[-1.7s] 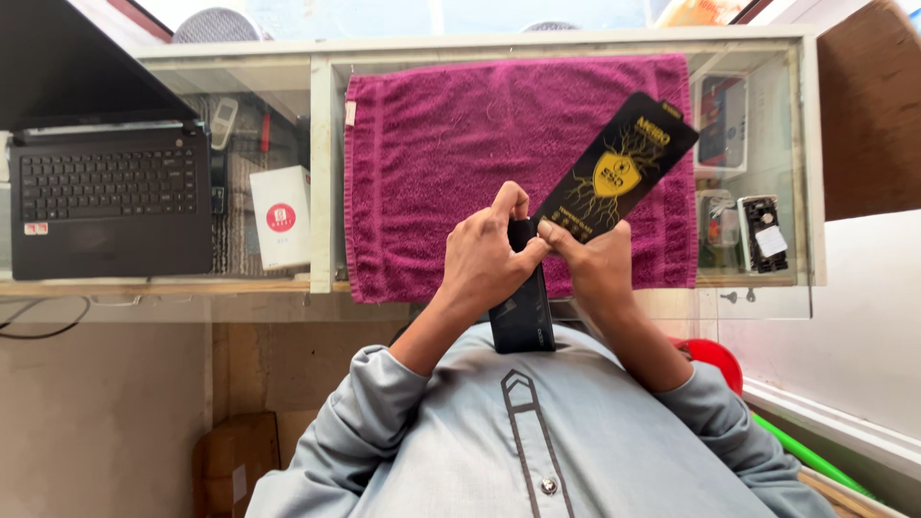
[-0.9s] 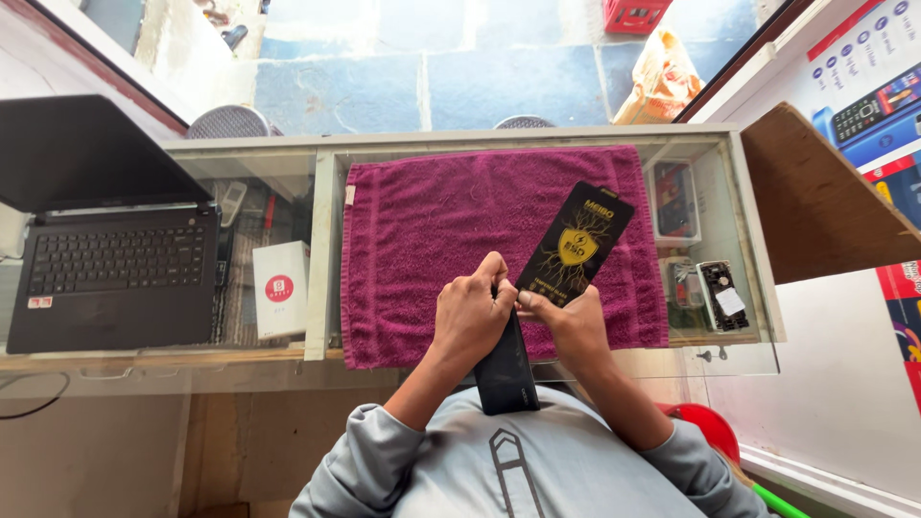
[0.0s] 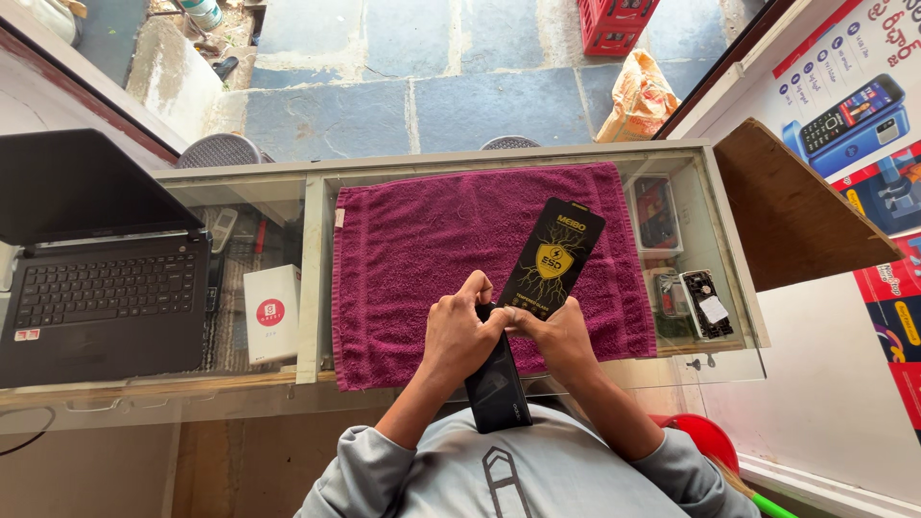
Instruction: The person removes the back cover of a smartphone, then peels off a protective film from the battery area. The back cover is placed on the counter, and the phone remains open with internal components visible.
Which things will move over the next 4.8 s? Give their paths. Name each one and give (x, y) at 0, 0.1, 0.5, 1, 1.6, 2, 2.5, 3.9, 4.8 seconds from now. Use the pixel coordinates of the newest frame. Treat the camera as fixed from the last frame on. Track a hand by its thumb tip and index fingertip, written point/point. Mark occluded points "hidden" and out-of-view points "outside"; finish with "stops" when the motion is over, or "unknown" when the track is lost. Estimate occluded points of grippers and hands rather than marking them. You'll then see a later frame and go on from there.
black and yellow screen protector card: (553, 260) (557, 260) (558, 262) (551, 264) (546, 262) (541, 262) (542, 267) (536, 295) (545, 319)
smartphone: (497, 374) (497, 373) (496, 372) (493, 366) (491, 362) (492, 363) (493, 365) (485, 369) (463, 363)
dark phone back cover: (498, 378) (499, 378) (497, 376) (493, 369) (490, 364) (490, 365) (492, 368) (484, 372) (463, 365)
left hand: (507, 308)/(485, 306) (507, 307)/(483, 304) (497, 304)/(480, 303) (482, 292)/(479, 297) (481, 291)/(479, 295) (477, 292)/(477, 296) (492, 300)/(473, 300) (475, 307)/(455, 304) (424, 309)/(421, 310)
right hand: (508, 309)/(506, 309) (510, 308)/(509, 306) (510, 307)/(506, 307) (506, 314)/(506, 315) (500, 321)/(497, 306) (494, 314)/(492, 300) (502, 329)/(504, 321) (505, 361)/(508, 357) (522, 389)/(521, 383)

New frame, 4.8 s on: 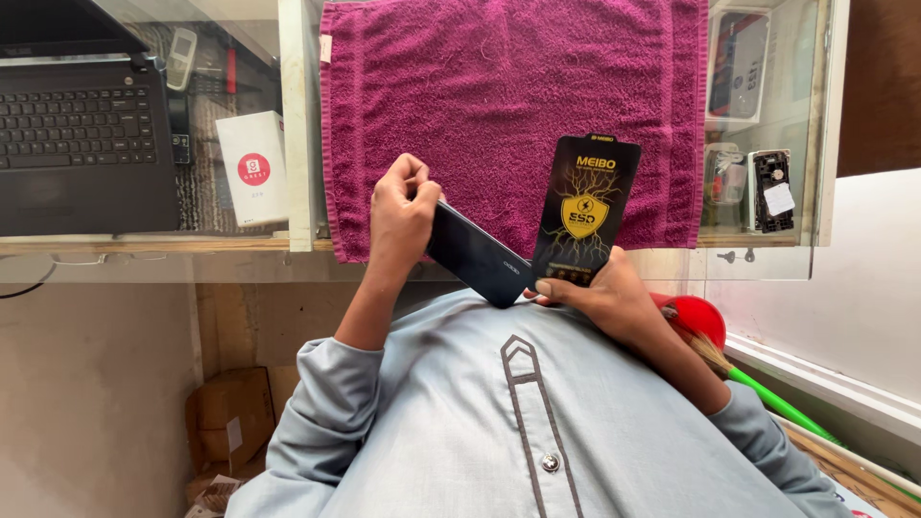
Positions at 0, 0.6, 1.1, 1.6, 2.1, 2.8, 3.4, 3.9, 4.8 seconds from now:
black and yellow screen protector card: (584, 214) (601, 164) (609, 129) (648, 54) (573, 127) stops
smartphone: (472, 252) (499, 264) (508, 248) (518, 232) (499, 233) (512, 252) (517, 248) (514, 244) (508, 242)
dark phone back cover: (472, 255) (499, 266) (509, 249) (520, 232) (502, 233) (516, 252) (525, 245) (528, 241) (526, 234)
left hand: (429, 186)/(426, 187) (448, 239)/(476, 245) (516, 193)/(569, 234) (503, 173)/(583, 202) (473, 187)/(534, 170) (512, 207)/(523, 188) (520, 212)/(526, 188) (518, 232)/(527, 183) (523, 244)/(505, 182)
right hand: (537, 286)/(536, 278) (556, 236)/(562, 225) (559, 193)/(562, 177) (584, 147)/(580, 133) (580, 156)/(628, 111) (512, 193)/(528, 173) (538, 204)/(537, 211) (530, 194)/(536, 186) (518, 270)/(539, 176)

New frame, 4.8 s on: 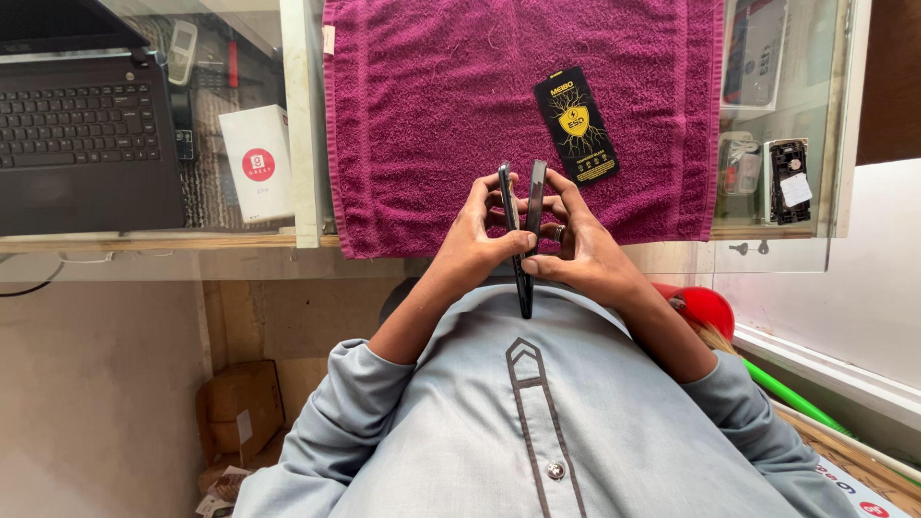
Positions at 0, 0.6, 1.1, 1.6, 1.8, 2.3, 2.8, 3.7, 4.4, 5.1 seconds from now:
smartphone: (514, 239) (501, 241) (509, 238) (477, 214) (484, 200) (490, 186) (496, 187) (503, 192) (496, 201) (490, 200)
dark phone back cover: (532, 230) (524, 236) (529, 226) (498, 201) (509, 191) (517, 168) (519, 171) (529, 177) (537, 183) (568, 178)
left hand: (529, 241)/(511, 177) (511, 243)/(507, 180) (512, 255)/(517, 192) (493, 237)/(504, 187) (508, 222)/(484, 142) (530, 213)/(466, 118) (527, 203)/(470, 118) (529, 208)/(484, 124) (538, 201)/(490, 126) (461, 165)/(484, 114)
right hand: (524, 267)/(545, 171) (511, 273)/(529, 169) (571, 343)/(653, 242) (602, 303)/(673, 222) (587, 298)/(644, 220) (543, 254)/(552, 203) (550, 246)/(550, 201) (560, 253)/(565, 194) (565, 273)/(566, 155) (565, 273)/(577, 152)

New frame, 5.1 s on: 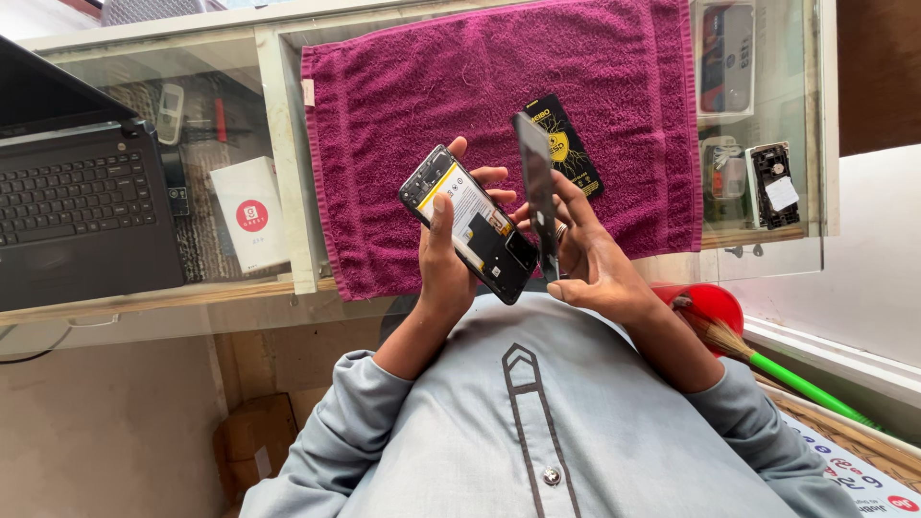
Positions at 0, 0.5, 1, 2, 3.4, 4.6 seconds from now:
smartphone: (469, 223) (459, 219) (461, 220) (417, 217) (482, 250) (505, 239)
dark phone back cover: (540, 196) (589, 207) (598, 222) (565, 195) (473, 136) (473, 136)
left hand: (435, 194)/(455, 141) (421, 194)/(436, 137) (448, 202)/(430, 137) (421, 222)/(351, 155) (408, 195)/(509, 175) (428, 206)/(499, 176)
right hand: (546, 288)/(549, 168) (552, 288)/(554, 175) (565, 283)/(553, 179) (566, 186)/(554, 183) (549, 187)/(531, 160) (547, 212)/(523, 166)

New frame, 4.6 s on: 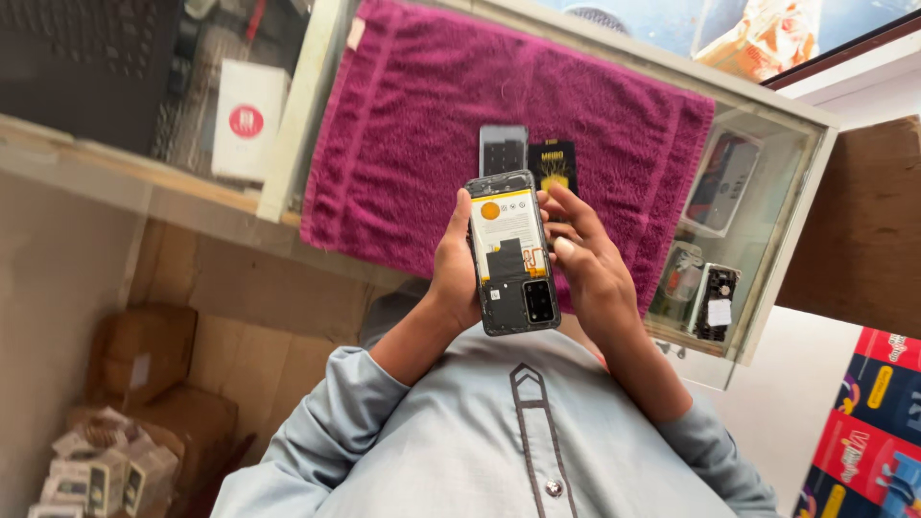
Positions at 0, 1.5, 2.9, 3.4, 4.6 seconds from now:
smartphone: (512, 253) (493, 212) (492, 235) stops
left hand: (456, 188)/(534, 193) (480, 126)/(533, 129) (488, 169)/(536, 158) (490, 176)/(537, 162) (493, 169)/(535, 183)
right hand: (563, 247)/(558, 195) (542, 205)/(531, 231) (557, 189)/(541, 222) (553, 194)/(540, 219) (569, 186)/(571, 153)

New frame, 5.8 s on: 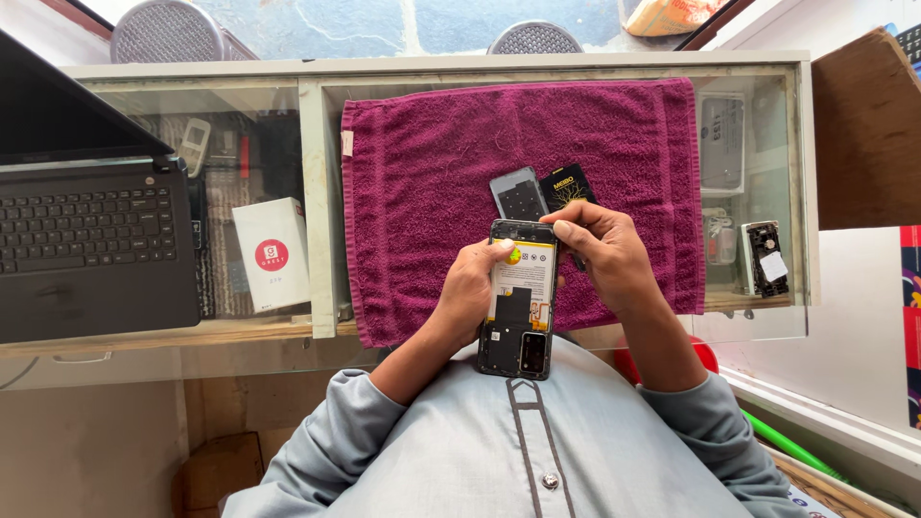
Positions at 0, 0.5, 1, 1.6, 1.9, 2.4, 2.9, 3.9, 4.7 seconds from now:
smartphone: (518, 299) (539, 302) (535, 302) (523, 297) (521, 296) (517, 295) (518, 298) (511, 292) (494, 300)
left hand: (505, 244)/(532, 252) (553, 273)/(558, 275) (558, 275)/(564, 276) (542, 273)/(547, 273) (542, 274)/(542, 277) (539, 271)/(538, 274) (537, 276)/(536, 275) (533, 269)/(528, 265) (520, 287)/(527, 285)
right hand: (564, 223)/(549, 227) (550, 220)/(547, 227) (546, 214)/(542, 219) (545, 213)/(539, 213) (544, 213)/(541, 214) (546, 210)/(549, 215) (548, 227)/(548, 221) (546, 227)/(553, 222) (624, 214)/(633, 195)

